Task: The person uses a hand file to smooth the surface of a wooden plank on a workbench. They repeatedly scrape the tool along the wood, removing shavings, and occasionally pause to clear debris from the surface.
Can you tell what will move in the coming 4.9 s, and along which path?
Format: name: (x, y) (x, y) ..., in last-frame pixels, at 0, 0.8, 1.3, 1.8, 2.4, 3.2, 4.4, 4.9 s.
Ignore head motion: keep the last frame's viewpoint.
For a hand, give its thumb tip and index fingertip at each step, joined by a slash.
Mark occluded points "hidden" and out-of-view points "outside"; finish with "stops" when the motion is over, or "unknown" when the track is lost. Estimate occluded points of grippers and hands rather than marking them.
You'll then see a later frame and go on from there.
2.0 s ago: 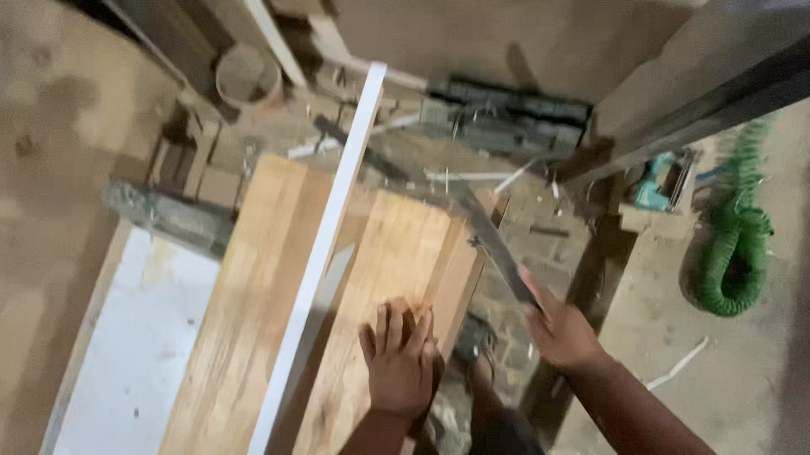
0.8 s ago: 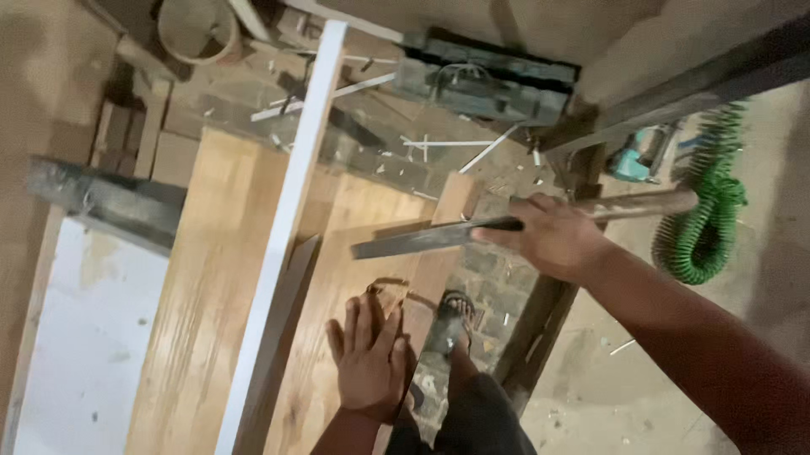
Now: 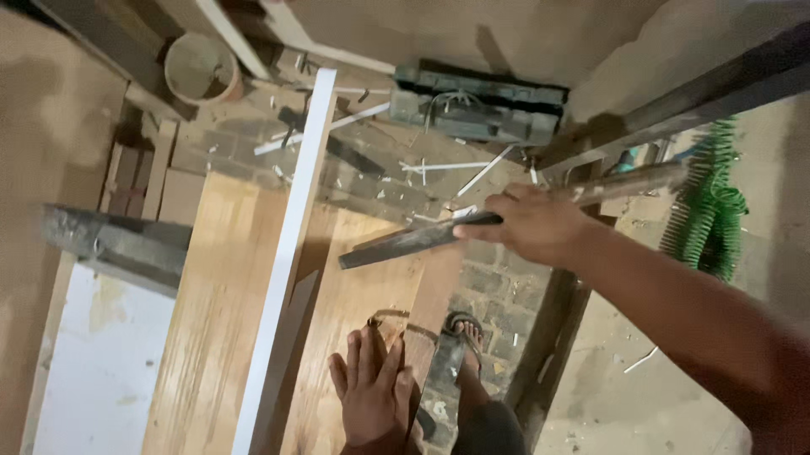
long metal hand file: (471, 224) (484, 342) (448, 366) (405, 394) (396, 435) outside outside outside
narrow wooden plank with white edge: (430, 303) (425, 310) (420, 334) (410, 369) (404, 389) (389, 436) outside outside
left hand: (407, 378)/(401, 343) (402, 378)/(392, 346) (407, 400)/(366, 351) (399, 404)/(341, 348) outside outside outside outside
right hand: (515, 231)/(456, 234) (507, 388)/(506, 344) (476, 426)/(471, 396) outside/(421, 402) outside/(416, 424) outside outside outside

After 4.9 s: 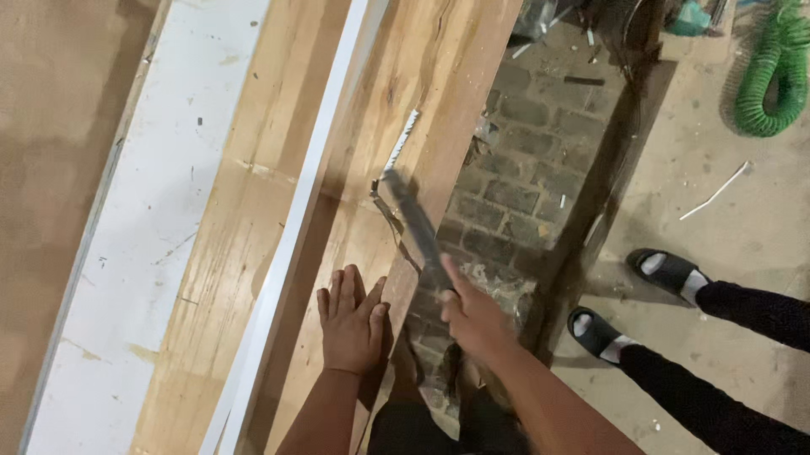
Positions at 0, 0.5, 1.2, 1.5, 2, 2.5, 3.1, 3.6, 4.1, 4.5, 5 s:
long metal hand file: (434, 263) (455, 279) (405, 276) (431, 289) (430, 286) (430, 286) (429, 285) (430, 288) (428, 288) (429, 287) (428, 300)
narrow wooden plank with white edge: (428, 215) (418, 243) (422, 228) (424, 232) (428, 219) (428, 216) (428, 217) (422, 237) (411, 271) (404, 270) (428, 229)
right hand: (444, 301)/(447, 262) (469, 322)/(471, 285) (422, 309)/(421, 270) (443, 327)/(444, 289) (445, 325)/(443, 288) (443, 326)/(442, 288) (447, 326)/(444, 288) (447, 328)/(445, 291) (446, 333)/(446, 293) (448, 328)/(446, 290) (439, 330)/(444, 290)

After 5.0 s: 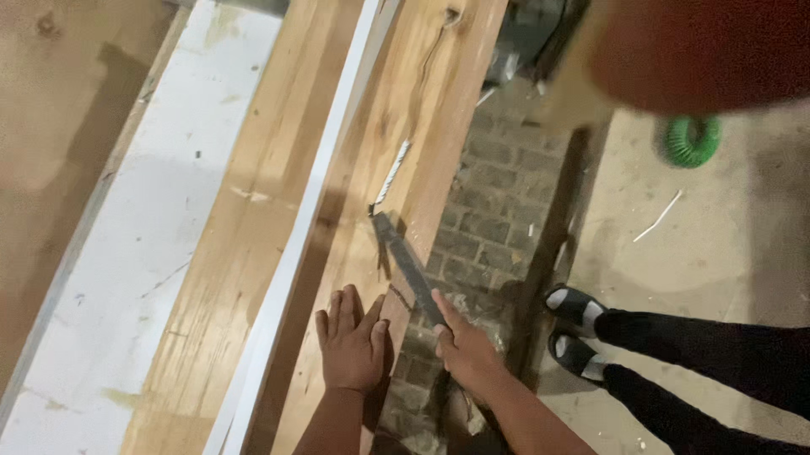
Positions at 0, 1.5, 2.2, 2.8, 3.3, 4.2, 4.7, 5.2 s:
long metal hand file: (427, 300) (446, 293) (390, 320) (440, 379) (425, 434) outside outside outside
narrow wooden plank with white edge: (421, 234) (405, 294) (402, 291) (364, 413) (360, 434) outside outside outside
left hand: (384, 322)/(385, 295) (391, 316)/(383, 291) (384, 314)/(356, 283) outside/(330, 419) outside outside outside outside
right hand: (440, 326)/(440, 290) (462, 337)/(458, 298) (416, 360)/(411, 324) (456, 419)/(455, 377) outside/(432, 427) outside outside outside

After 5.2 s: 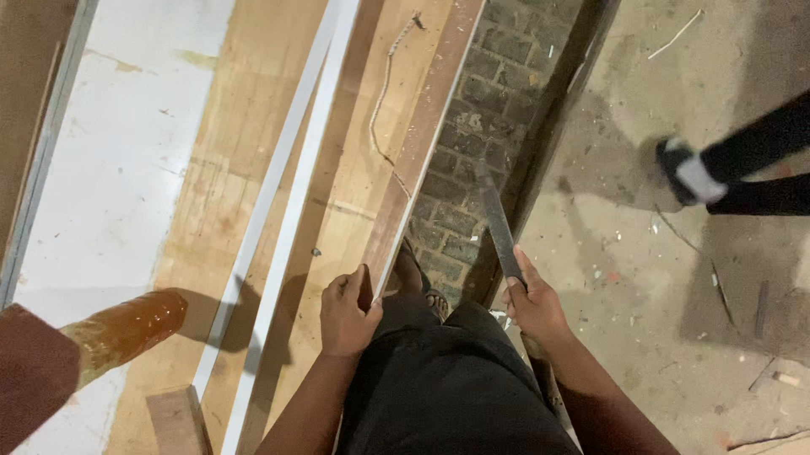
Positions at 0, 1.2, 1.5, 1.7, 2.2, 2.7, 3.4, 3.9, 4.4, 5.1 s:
long metal hand file: (506, 253) (512, 93) (458, 79) (496, 118) (458, 158) (426, 189) (407, 214) (410, 253) (415, 293) (451, 332)
narrow wooden plank with white edge: (400, 192) (429, 116) (427, 134) (429, 135) (417, 154) (421, 142) (388, 231) (385, 243) (380, 262) (365, 305)
left hand: (378, 310)/(361, 270) (401, 182)/(400, 165) (403, 183)/(398, 168) (403, 184)/(400, 169) (403, 182)/(385, 159) (397, 180)/(370, 152) (372, 266)/(367, 248) (371, 263)/(359, 243) (368, 272)/(342, 242) (349, 397)/(334, 365)
right hand: (516, 290)/(520, 258) (523, 126)/(528, 98) (476, 104)/(474, 74) (503, 140)/(505, 115) (471, 192)/(473, 157) (441, 221)/(441, 192) (425, 241)/(421, 206) (420, 282)/(420, 249) (422, 322)/(424, 286) (462, 360)/(466, 325)

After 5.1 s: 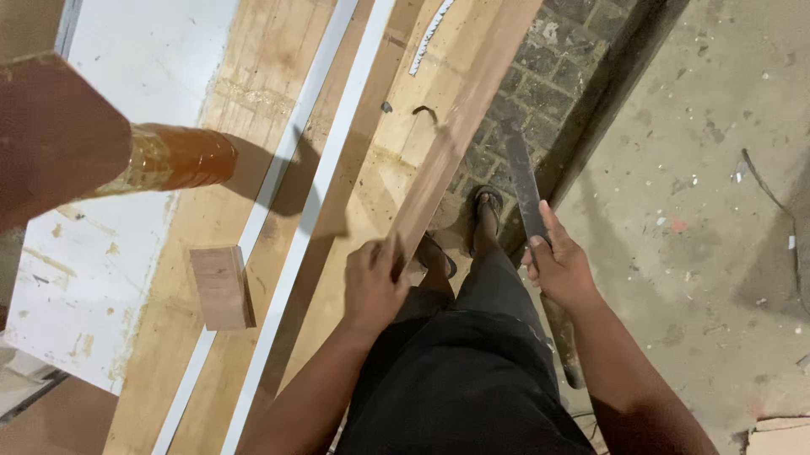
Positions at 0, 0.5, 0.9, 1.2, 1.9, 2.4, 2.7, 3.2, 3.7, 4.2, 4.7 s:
long metal hand file: (532, 217) (513, 159) (504, 186) (462, 181) (420, 226) (515, 319) (484, 329) (434, 262) (436, 271) (442, 308) (403, 341)
narrow wooden plank with white edge: (434, 177) (432, 179) (432, 182) (421, 197) (439, 179) (383, 275) (375, 295) (375, 292) (378, 282) (382, 287) (377, 280)
left hand: (404, 277)/(393, 238) (392, 243)/(389, 221) (394, 243)/(390, 220) (394, 244)/(389, 220) (393, 239)/(367, 204) (370, 348)/(353, 317) (364, 357)/(351, 323) (351, 343)/(352, 319) (352, 342)/(352, 317) stops
right hand: (543, 247)/(550, 211) (513, 188)/(523, 153) (504, 210)/(514, 178) (469, 224)/(473, 186) (436, 250)/(432, 222) (519, 342)/(528, 309) (489, 347)/(498, 314) (442, 282)/(447, 249) (445, 304)/(450, 268) (435, 329)/(426, 304) (403, 342)/(405, 305)

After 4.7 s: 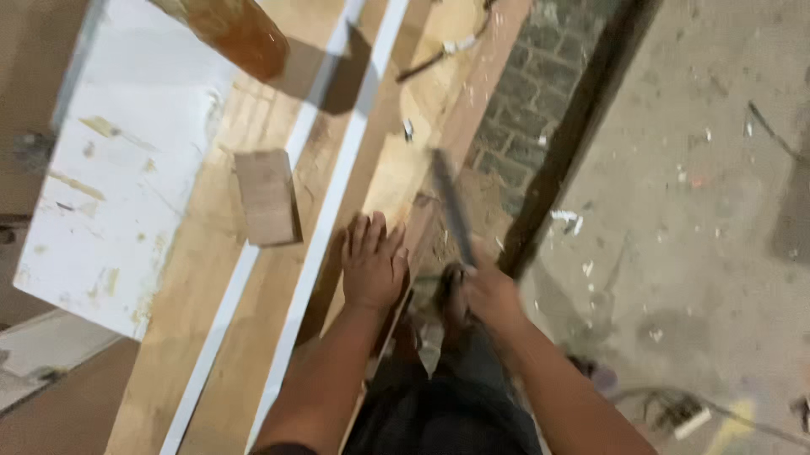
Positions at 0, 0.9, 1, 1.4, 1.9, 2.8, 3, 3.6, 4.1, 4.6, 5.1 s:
long metal hand file: (464, 246) (417, 267) (419, 279) (398, 273) (425, 311) (386, 328) (400, 340) (404, 335) (538, 369) (592, 319) (500, 379)
narrow wooden plank with white edge: (430, 190) (425, 211) (427, 218) (411, 256) (397, 284) (403, 280) (404, 280) (402, 277) (422, 222) (413, 196) (403, 230)
left hand: (406, 255)/(402, 230) (407, 260)/(375, 220) (405, 265)/(370, 228) (401, 275)/(363, 232) (367, 344)/(362, 333) (359, 343)/(360, 339) (359, 342)/(362, 342) (357, 346)/(361, 343) (390, 357)/(357, 312) (373, 343)/(359, 326) (362, 345)/(356, 343)
right hand: (465, 247)/(465, 206) (442, 318)/(445, 284) (433, 313)/(435, 278) (409, 313)/(416, 277) (440, 350)/(441, 315) (399, 365)/(401, 327) (408, 368)/(410, 331) (417, 366)/(418, 331) (536, 400)/(545, 362) (600, 352)/(601, 323) (515, 405)/(506, 374)

